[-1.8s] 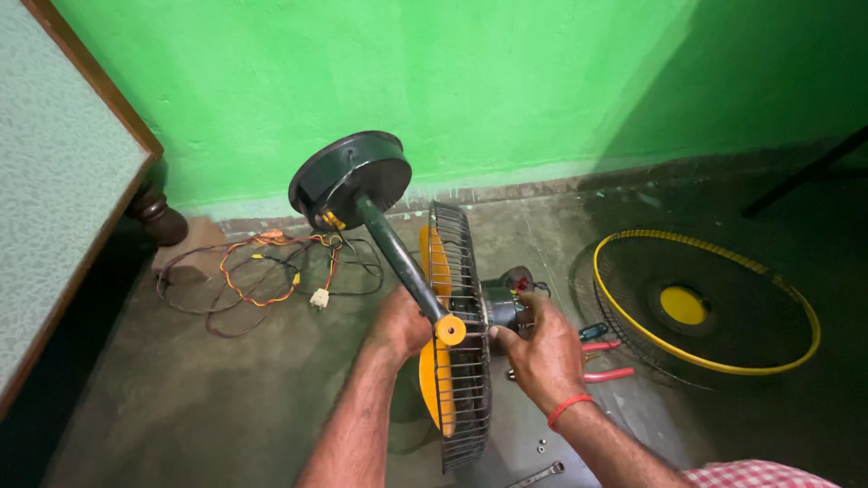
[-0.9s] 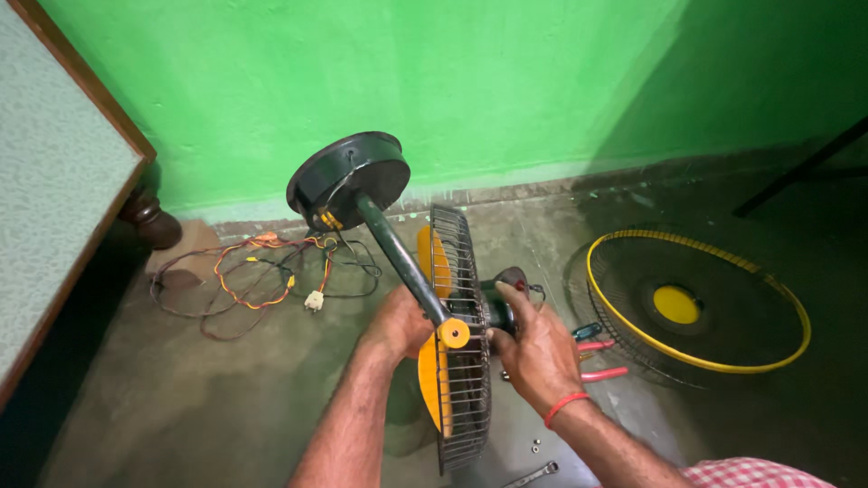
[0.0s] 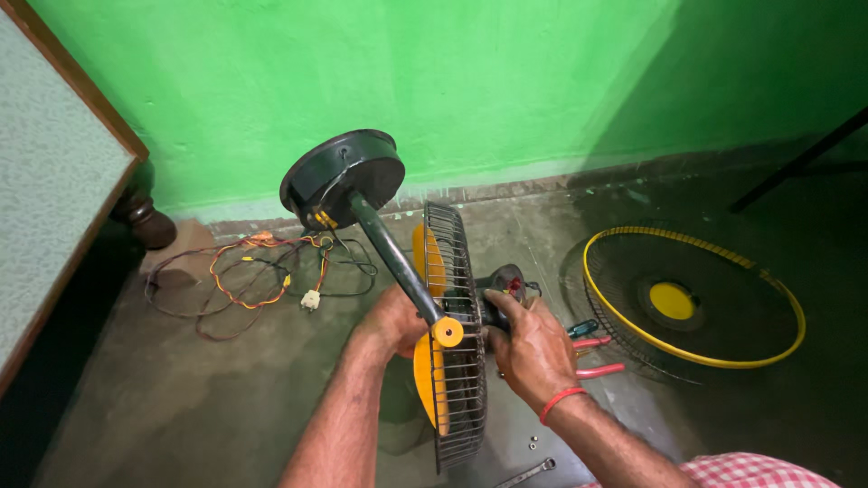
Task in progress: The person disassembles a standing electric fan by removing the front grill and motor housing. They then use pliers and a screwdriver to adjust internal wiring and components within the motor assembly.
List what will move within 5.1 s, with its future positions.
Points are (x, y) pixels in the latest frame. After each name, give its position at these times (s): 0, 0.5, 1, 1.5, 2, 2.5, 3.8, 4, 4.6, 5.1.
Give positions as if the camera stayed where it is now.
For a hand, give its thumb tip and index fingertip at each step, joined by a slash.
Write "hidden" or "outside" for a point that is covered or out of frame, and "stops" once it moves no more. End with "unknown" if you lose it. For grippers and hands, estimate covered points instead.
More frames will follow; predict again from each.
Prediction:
left hand: (443, 320)/(435, 310) (446, 322)/(437, 313) (436, 315)/(436, 308) (434, 282)/(438, 288) (443, 314)/(437, 311) (445, 319)/(437, 312) (448, 315)/(437, 311) (443, 318)/(431, 308) (444, 305)/(436, 305) (437, 306)/(431, 308)
right hand: (488, 334)/(491, 293) (489, 333)/(491, 293) (510, 332)/(539, 301) (499, 341)/(514, 315) (494, 354)/(481, 286) (493, 353)/(477, 281) (495, 343)/(478, 282) (495, 343)/(479, 283) (490, 345)/(478, 280) (485, 346)/(513, 293)

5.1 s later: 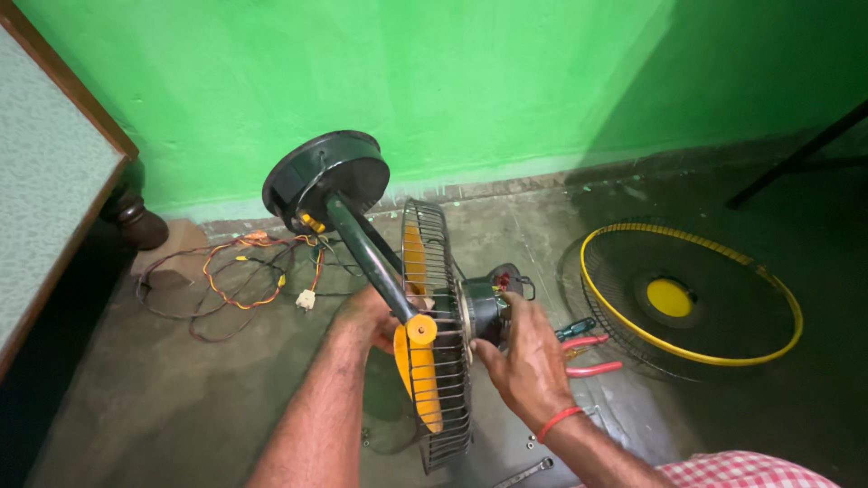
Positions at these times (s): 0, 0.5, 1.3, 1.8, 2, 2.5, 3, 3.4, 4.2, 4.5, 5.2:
black electric fan with yellow blades: (423, 298) (428, 300) (417, 297) (414, 299) (415, 302) (414, 303) (412, 304) (412, 295) (399, 302) (406, 305) (405, 320)
left hand: (431, 306)/(425, 308) (432, 304)/(427, 307) (417, 311)/(419, 303) (340, 281)/(397, 270) (406, 282)/(424, 283) (415, 293)/(422, 283) (419, 293)/(426, 280) (408, 289)/(425, 287) (361, 293)/(388, 275) (357, 310)/(382, 285) (330, 342)/(362, 311)
right hand: (478, 347)/(507, 292) (486, 335)/(510, 305) (478, 330)/(494, 303) (474, 327)/(491, 300) (473, 326)/(488, 301) (483, 332)/(497, 302) (484, 388)/(483, 393) (458, 391)/(420, 407) (472, 373)/(428, 395) (500, 371)/(466, 393) (507, 363)/(479, 391)

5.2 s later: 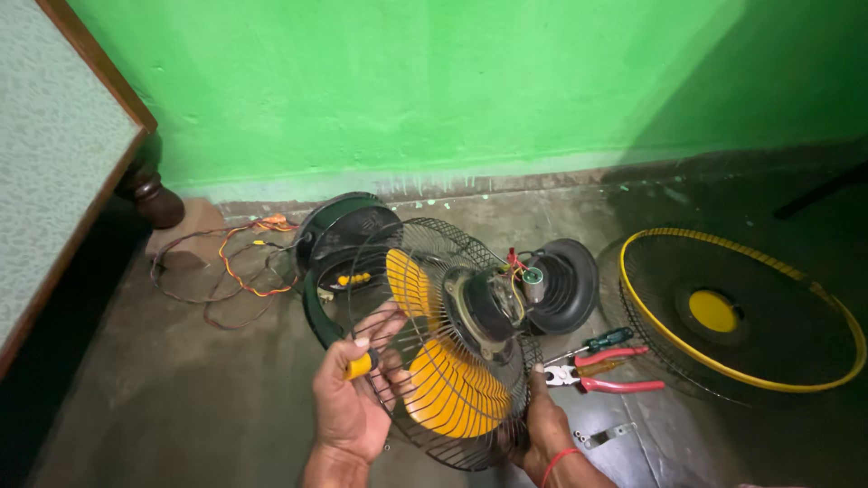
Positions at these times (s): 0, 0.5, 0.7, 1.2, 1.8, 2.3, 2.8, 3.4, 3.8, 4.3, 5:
black electric fan with yellow blades: (434, 319) (426, 329) (423, 336) (418, 339) (424, 344) (427, 344) stops
left hand: (359, 343)/(392, 310) (333, 382)/(364, 341) (326, 396)/(355, 358) (343, 418)/(365, 391) (364, 435)/(376, 444) (379, 452)/(387, 456) (384, 459)/(389, 467) (396, 459)/(381, 470) (394, 458)/(358, 470) (416, 413)/(373, 382) (437, 380)/(415, 334)
right hand: (538, 368)/(506, 394) (530, 367)/(517, 401) (525, 359)/(523, 396) (526, 338)/(525, 371) (532, 351)/(542, 355) (531, 354)/(543, 348) (526, 369)/(552, 359) (526, 369)/(555, 353) (525, 370)/(554, 353) (525, 368)/(557, 349) (529, 371)/(557, 346)

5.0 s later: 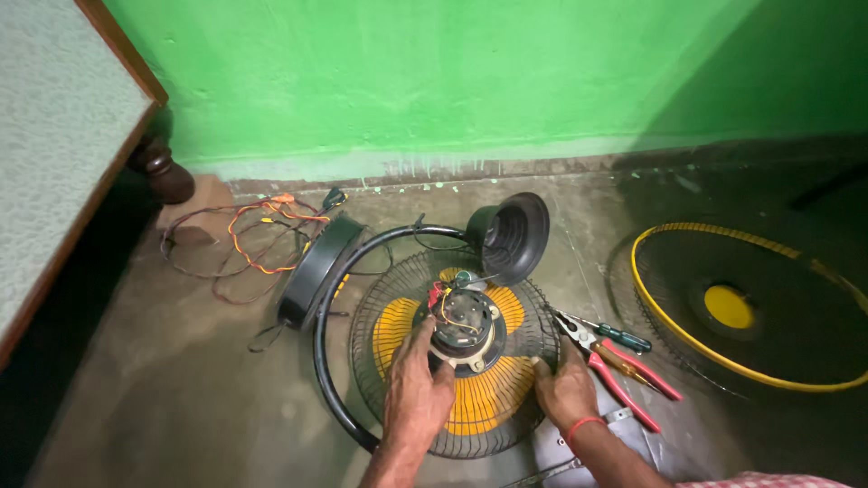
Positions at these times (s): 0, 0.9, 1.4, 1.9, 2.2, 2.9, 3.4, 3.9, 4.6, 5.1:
left hand: (449, 364)/(428, 318) (442, 365)/(427, 324) (448, 369)/(427, 325) (459, 380)/(446, 346) (481, 401)/(477, 373) (489, 408)/(484, 370) (489, 405)/(481, 370) (485, 403)/(478, 370) stops
right hand: (538, 360)/(567, 336) (539, 365)/(568, 341) (538, 364)/(566, 339) (553, 361)/(559, 339) (577, 374)/(571, 370) (612, 401)/(597, 392) (613, 398)/(592, 392) (617, 395)/(604, 391) (614, 388)/(596, 374) (608, 386)/(591, 377)

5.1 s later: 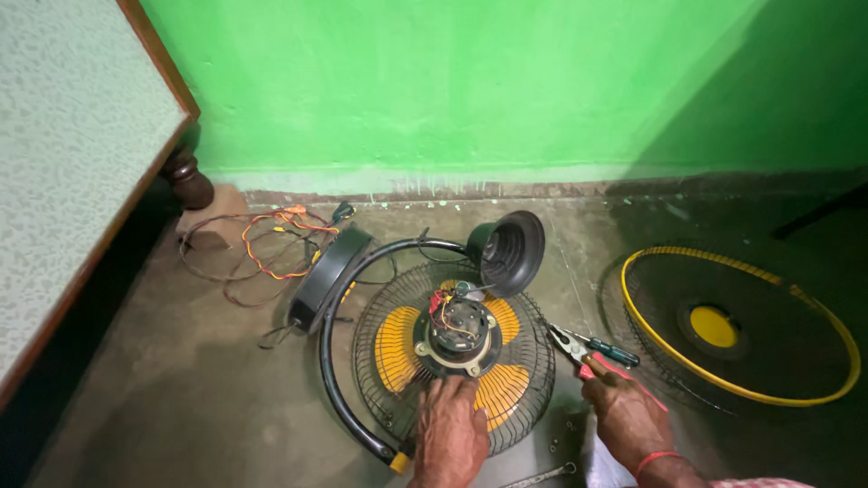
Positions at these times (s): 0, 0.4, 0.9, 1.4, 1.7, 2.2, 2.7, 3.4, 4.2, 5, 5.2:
small silver metal bracket: hidden hidden hidden (514, 383) (488, 398) (480, 387) (478, 389) (474, 390) (472, 393) stops
left hand: (483, 414)/(473, 379) (479, 419)/(464, 374) (478, 420)/(464, 376) (487, 406)/(473, 376) (481, 401)/(483, 392) (456, 395)/(464, 392) (449, 399)/(461, 396) (447, 403)/(457, 404) (449, 396)/(455, 396) (452, 398)/(463, 396) (454, 398)/(464, 396)
right hand: (602, 404)/(586, 395) (600, 402)/(580, 386) (589, 391)/(581, 379) (543, 380)/(533, 368) (523, 400)/(503, 381) (523, 393)/(516, 371) (510, 399)/(505, 382) (503, 414)/(498, 374) (505, 418)/(497, 370) (504, 406)/(506, 391) (504, 404)/(508, 390)

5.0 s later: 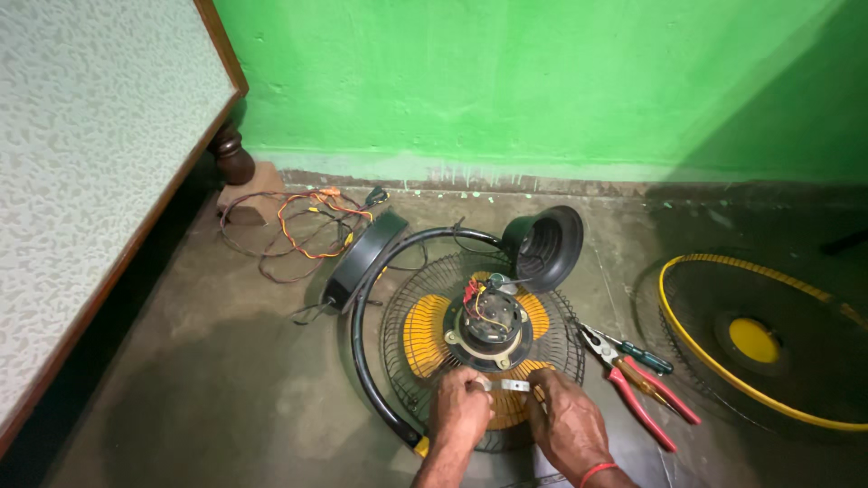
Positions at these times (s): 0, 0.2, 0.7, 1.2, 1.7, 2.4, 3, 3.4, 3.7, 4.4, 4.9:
small silver metal bracket: (506, 385) (509, 384) (511, 384) (511, 383) (507, 378) (506, 377) (503, 378) (503, 380) (503, 379) (505, 377) (530, 372)
left hand: (478, 385)/(488, 383) (479, 385)/(489, 383) (482, 384)/(493, 384) (481, 387)/(491, 386) (482, 380)/(489, 382) (480, 384)/(486, 383) (476, 385)/(486, 382) (475, 385)/(486, 381) (477, 383)/(485, 380) (479, 376)/(486, 379) (373, 377)/(347, 357)
right hand: (530, 397)/(533, 382) (530, 395)/(535, 381) (526, 392)/(532, 379) (529, 393)/(532, 377) (528, 392)/(533, 372) (530, 388)/(534, 368) (528, 385)/(524, 364) (532, 389)/(525, 366) (535, 390)/(525, 368) (530, 388)/(527, 371) (536, 380)/(538, 368)

